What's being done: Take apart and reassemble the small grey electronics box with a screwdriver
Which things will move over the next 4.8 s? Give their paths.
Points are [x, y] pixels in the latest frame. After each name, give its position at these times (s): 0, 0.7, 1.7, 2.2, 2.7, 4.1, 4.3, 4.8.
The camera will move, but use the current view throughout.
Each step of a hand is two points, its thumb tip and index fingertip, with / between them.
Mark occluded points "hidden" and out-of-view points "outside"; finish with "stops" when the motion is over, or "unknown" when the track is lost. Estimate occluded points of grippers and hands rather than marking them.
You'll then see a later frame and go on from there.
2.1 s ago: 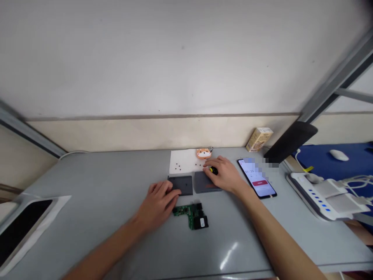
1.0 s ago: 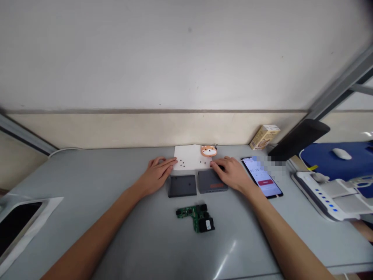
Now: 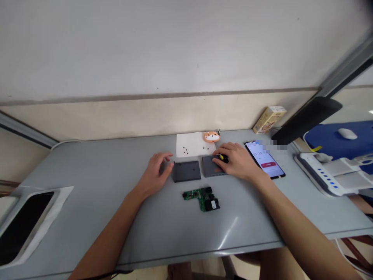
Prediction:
black and yellow screwdriver: [223, 158] [221, 167] [214, 199] [209, 167] [207, 167] [237, 143] [230, 139] [230, 141]
green circuit board with black ports: [203, 198] [203, 198] [201, 195] [196, 166] [193, 166] [196, 168] stops
left hand: [171, 164]/[173, 157] [177, 170]/[178, 162] [170, 164]/[175, 162] [173, 166]/[175, 165] [175, 168]/[177, 166] [195, 172]/[197, 156] [202, 178]/[204, 157] [197, 177]/[197, 155]
right hand: [215, 159]/[215, 156] [212, 175]/[209, 160] [212, 211]/[203, 189] [202, 176]/[201, 167] [199, 175]/[197, 167] [251, 127]/[235, 132] [237, 130]/[230, 137] [241, 129]/[232, 139]

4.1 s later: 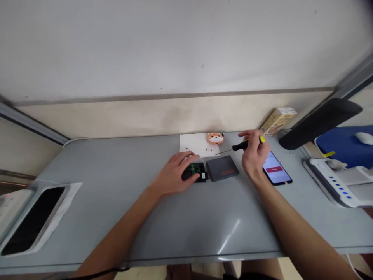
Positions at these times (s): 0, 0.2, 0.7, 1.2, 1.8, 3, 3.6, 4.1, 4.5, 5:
black and yellow screwdriver: [240, 146] [233, 142] [233, 144] [228, 148] [217, 154] [218, 161] [217, 161] [211, 157] [213, 155] [214, 155]
left hand: [196, 174]/[199, 158] [204, 180]/[207, 159] [199, 179]/[199, 157] [198, 180]/[199, 161] [191, 169]/[192, 169] [197, 180]/[199, 163] [197, 179]/[197, 161] [198, 179]/[200, 172] stops
right hand: [256, 131]/[239, 135] [242, 133]/[234, 140] [246, 132]/[235, 141] [239, 133]/[230, 145] [225, 138]/[218, 151] [218, 146]/[218, 158] [217, 147]/[217, 159] [204, 145]/[213, 157] [209, 145]/[211, 154] [209, 145]/[211, 152]

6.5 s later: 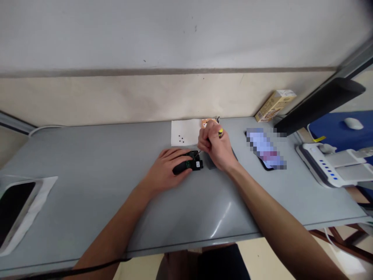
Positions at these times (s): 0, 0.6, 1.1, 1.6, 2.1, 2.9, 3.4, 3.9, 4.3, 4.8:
right hand: [217, 120]/[209, 137] [221, 116]/[212, 129] [214, 119]/[212, 130] [215, 119]/[216, 130] [215, 118]/[214, 130] [214, 122]/[212, 129] [220, 116]/[207, 131] [220, 116]/[204, 124] [218, 117]/[213, 128] [218, 117]/[213, 129]

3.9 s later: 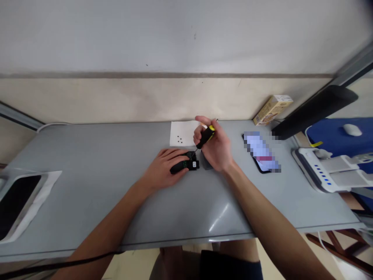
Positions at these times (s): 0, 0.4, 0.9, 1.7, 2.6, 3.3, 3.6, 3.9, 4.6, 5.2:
right hand: [214, 120]/[200, 126] [213, 120]/[208, 130] [213, 120]/[208, 131] [209, 124]/[207, 129] [213, 120]/[202, 122] [213, 121]/[207, 129] [220, 117]/[208, 129] [216, 121]/[203, 131] [219, 118]/[207, 130] [221, 116]/[209, 129]

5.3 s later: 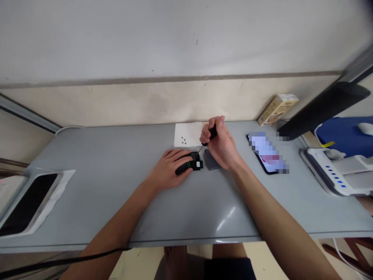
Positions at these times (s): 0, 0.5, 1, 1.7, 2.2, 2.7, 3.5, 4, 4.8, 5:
black and yellow screwdriver: [209, 137] [208, 138] [207, 138] [204, 138] [202, 140] [195, 134] [195, 141] [199, 137] [205, 142] [203, 137]
left hand: [190, 169]/[194, 161] [191, 169]/[195, 161] [191, 169]/[195, 160] [191, 168]/[195, 160] [190, 168]/[193, 160] [190, 168]/[192, 156] [175, 159]/[178, 156] [177, 157]/[179, 156] [193, 170]/[194, 162] [193, 170]/[194, 162]
right hand: [223, 115]/[211, 129] [222, 113]/[211, 129] [224, 113]/[210, 130] [214, 119]/[207, 127] [212, 122]/[204, 129] [198, 118]/[192, 130] [201, 127]/[198, 136] [204, 122]/[198, 133] [206, 122]/[207, 134] [209, 118]/[202, 131]

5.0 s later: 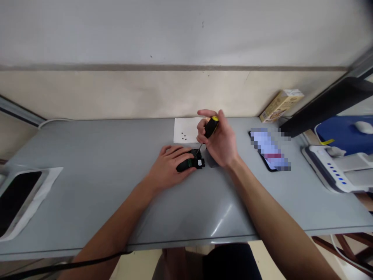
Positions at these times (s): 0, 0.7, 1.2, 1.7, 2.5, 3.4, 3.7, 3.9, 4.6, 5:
black and yellow screwdriver: [208, 131] [208, 135] [210, 135] [233, 114] [212, 125] [205, 130] [203, 130] [200, 133] stops
left hand: [194, 167]/[195, 158] [193, 167]/[195, 159] [193, 166]/[195, 158] [192, 166]/[194, 158] [180, 149]/[181, 145] [180, 150]/[181, 150] [174, 151]/[179, 146] [165, 148]/[173, 146] [171, 150]/[178, 152] [172, 151]/[178, 152]
right hand: [216, 110]/[206, 124] [211, 116]/[214, 126] [213, 114]/[210, 128] [247, 105]/[237, 112] [226, 110]/[215, 120] [218, 113]/[208, 123] [215, 115]/[207, 124] [208, 119]/[203, 127] [205, 120]/[201, 128] [204, 121]/[201, 128]

